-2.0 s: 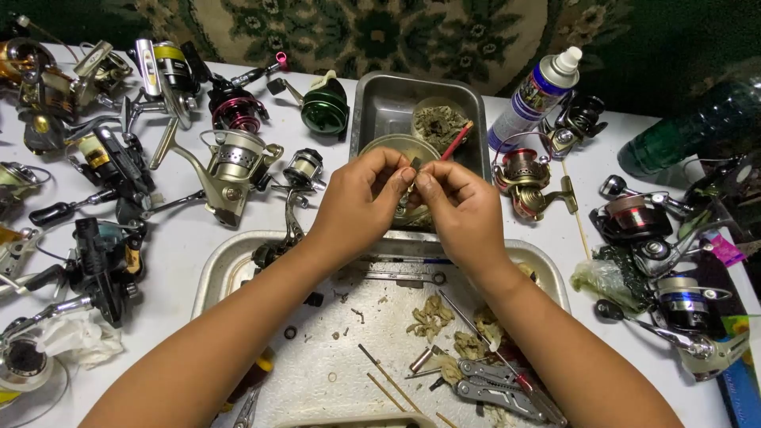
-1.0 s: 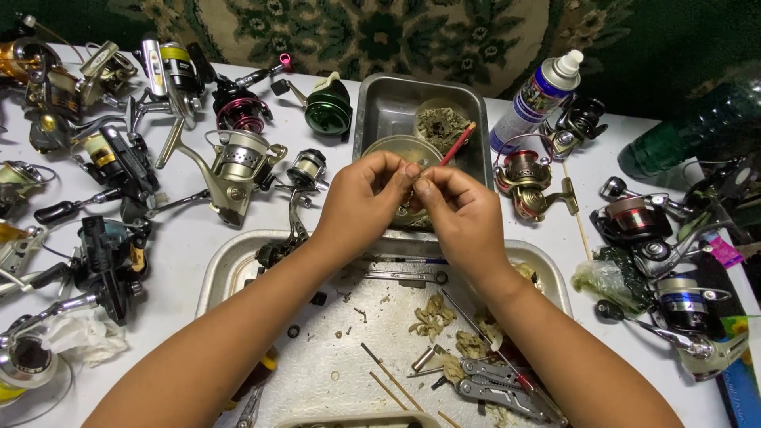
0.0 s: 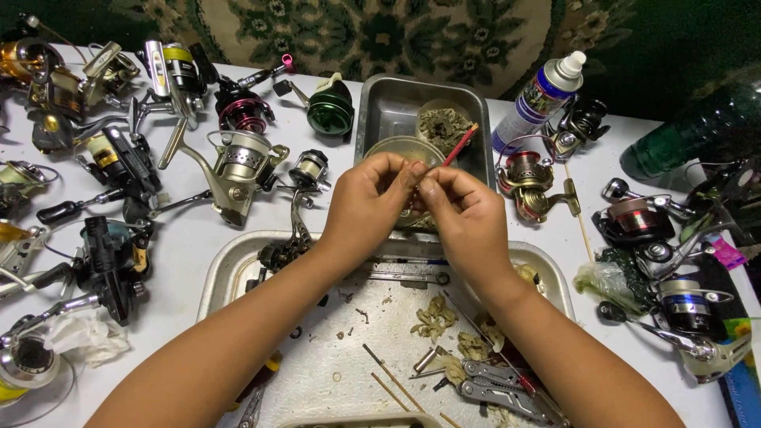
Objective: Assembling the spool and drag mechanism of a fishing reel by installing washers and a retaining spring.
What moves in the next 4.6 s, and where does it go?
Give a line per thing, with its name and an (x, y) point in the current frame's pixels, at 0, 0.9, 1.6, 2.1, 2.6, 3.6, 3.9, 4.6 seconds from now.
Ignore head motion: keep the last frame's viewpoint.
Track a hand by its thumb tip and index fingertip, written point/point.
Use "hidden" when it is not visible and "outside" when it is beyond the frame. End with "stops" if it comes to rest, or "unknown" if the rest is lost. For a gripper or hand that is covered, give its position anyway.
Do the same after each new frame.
small dark sandpaper strip: (422, 170) (423, 170) (423, 163) (416, 160) (415, 148) (421, 159) stops
left hand: (431, 165)/(428, 185) (423, 166)/(418, 184) (430, 167)/(425, 180) (413, 155)/(409, 170) (409, 160)/(411, 158) (414, 178)/(422, 176) (419, 179)/(425, 177) (425, 179)/(430, 173)
right hand: (424, 182)/(416, 183) (421, 183)/(414, 181) (425, 178)/(414, 183) (429, 176)/(420, 177) (441, 164)/(432, 163) (430, 179)/(423, 178) (432, 178)/(422, 177) (436, 177)/(425, 173)

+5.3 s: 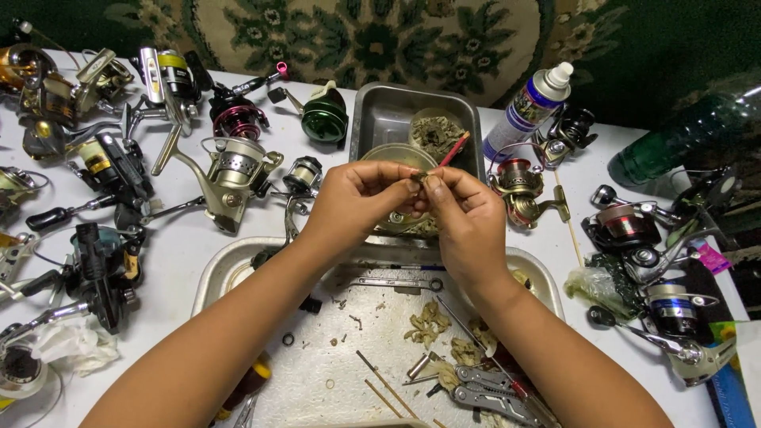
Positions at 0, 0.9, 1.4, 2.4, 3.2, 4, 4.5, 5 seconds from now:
small dark sandpaper strip: (419, 176) (409, 172) (412, 169) (404, 169) (405, 165) (408, 169) (412, 171) (414, 174)
left hand: (418, 187)/(422, 176) (412, 185)/(414, 185) (406, 180)/(413, 185) (404, 180)/(405, 193) (414, 173)/(414, 182) (410, 178)/(417, 173) (416, 187)/(420, 179) (408, 182)/(412, 171)
right hand: (431, 179)/(421, 176) (425, 183)/(415, 183) (423, 186)/(411, 187) (419, 189)/(407, 188) (426, 183)/(421, 178) (425, 185)/(426, 177) (429, 181)/(423, 177) (425, 182)/(423, 169)

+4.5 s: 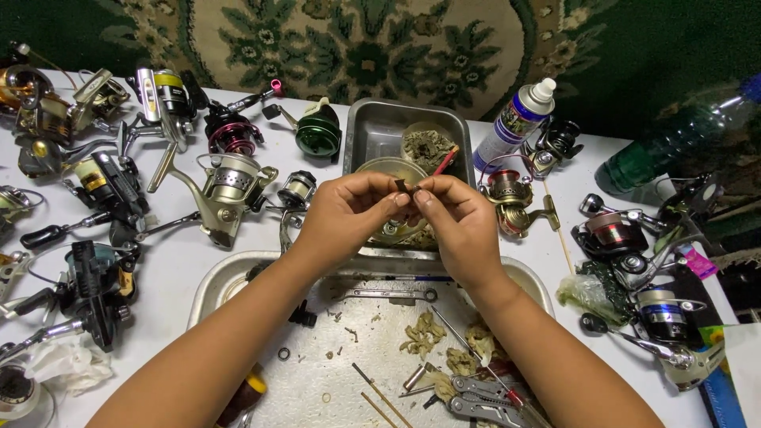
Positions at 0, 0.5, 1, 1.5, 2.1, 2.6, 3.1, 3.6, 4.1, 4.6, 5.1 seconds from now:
small dark sandpaper strip: (403, 185) (405, 188) (400, 182) (407, 179) (404, 181) (405, 178) (402, 182) (399, 178) (396, 171) (401, 173) (407, 184)
left hand: (407, 200)/(411, 192) (400, 196)/(403, 185) (395, 191)/(397, 180) (396, 189)/(401, 189) (398, 192)/(403, 191) (398, 190)/(405, 191) (404, 194)/(410, 192) (399, 190)/(408, 195) (397, 185)/(402, 189) (396, 188)/(401, 187) (404, 196)/(406, 190)

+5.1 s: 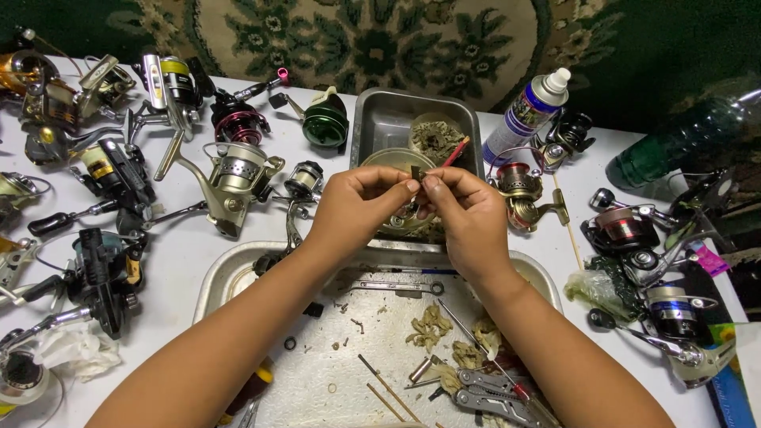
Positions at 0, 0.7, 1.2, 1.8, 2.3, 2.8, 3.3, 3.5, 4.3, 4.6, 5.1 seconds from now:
right hand: (430, 180)/(424, 178) (425, 183)/(419, 186) (426, 189)/(413, 194) (424, 188)/(413, 199) (427, 186)/(414, 197) (432, 183)/(416, 190) (428, 183)/(415, 193) (421, 185)/(412, 185) (431, 181)/(424, 183) (426, 185)/(418, 189) (426, 185)/(417, 194)

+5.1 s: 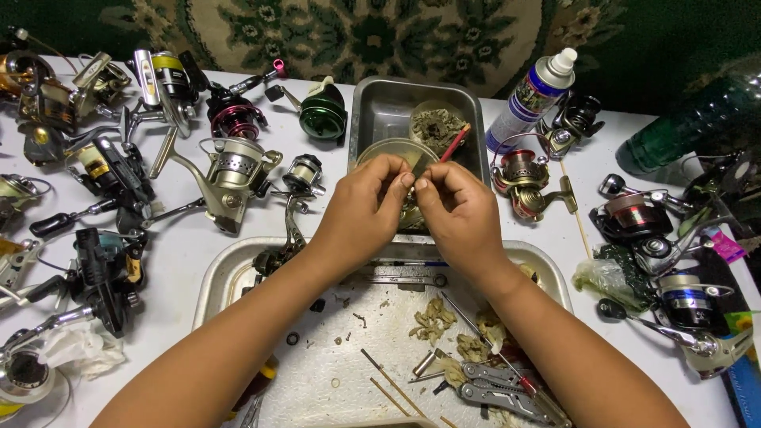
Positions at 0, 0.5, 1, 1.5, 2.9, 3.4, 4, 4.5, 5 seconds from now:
small dark sandpaper strip: (416, 166) (415, 166) (410, 167) (409, 163) (409, 161) (405, 164) (390, 144) (403, 154) (410, 159)
left hand: (405, 173)/(411, 180) (406, 175)/(410, 182) (404, 175)/(410, 183) (404, 172)/(409, 178) (410, 175)/(415, 175) (409, 177)/(410, 175) (396, 160)/(401, 164) (407, 174)/(409, 175) (409, 176)/(412, 172)
right hand: (425, 176)/(416, 186) (424, 182)/(416, 189) (423, 180)/(413, 186) (421, 181)/(413, 185) (425, 178)/(413, 180) (423, 176)/(411, 179) (425, 173)/(416, 176) (411, 182)/(410, 175) (424, 174)/(421, 168)

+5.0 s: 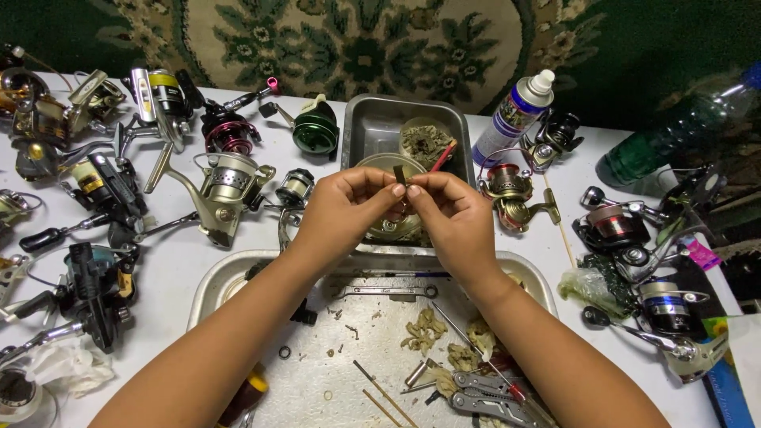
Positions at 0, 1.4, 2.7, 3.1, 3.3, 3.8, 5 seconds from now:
small dark sandpaper strip: (400, 175) (413, 184) (417, 193) (419, 193) (414, 194) (413, 197) (403, 183)
left hand: (399, 191)/(401, 187) (414, 204)/(416, 173) (416, 210)/(423, 171) (417, 208)/(422, 167) (416, 208)/(423, 169) (423, 212)/(427, 160) (389, 178)/(399, 174)
right hand: (412, 188)/(409, 183) (418, 185)/(411, 192) (426, 178)/(421, 180) (426, 179)/(421, 180) (424, 180)/(418, 181) (420, 187)/(415, 194) (421, 186)/(421, 180)

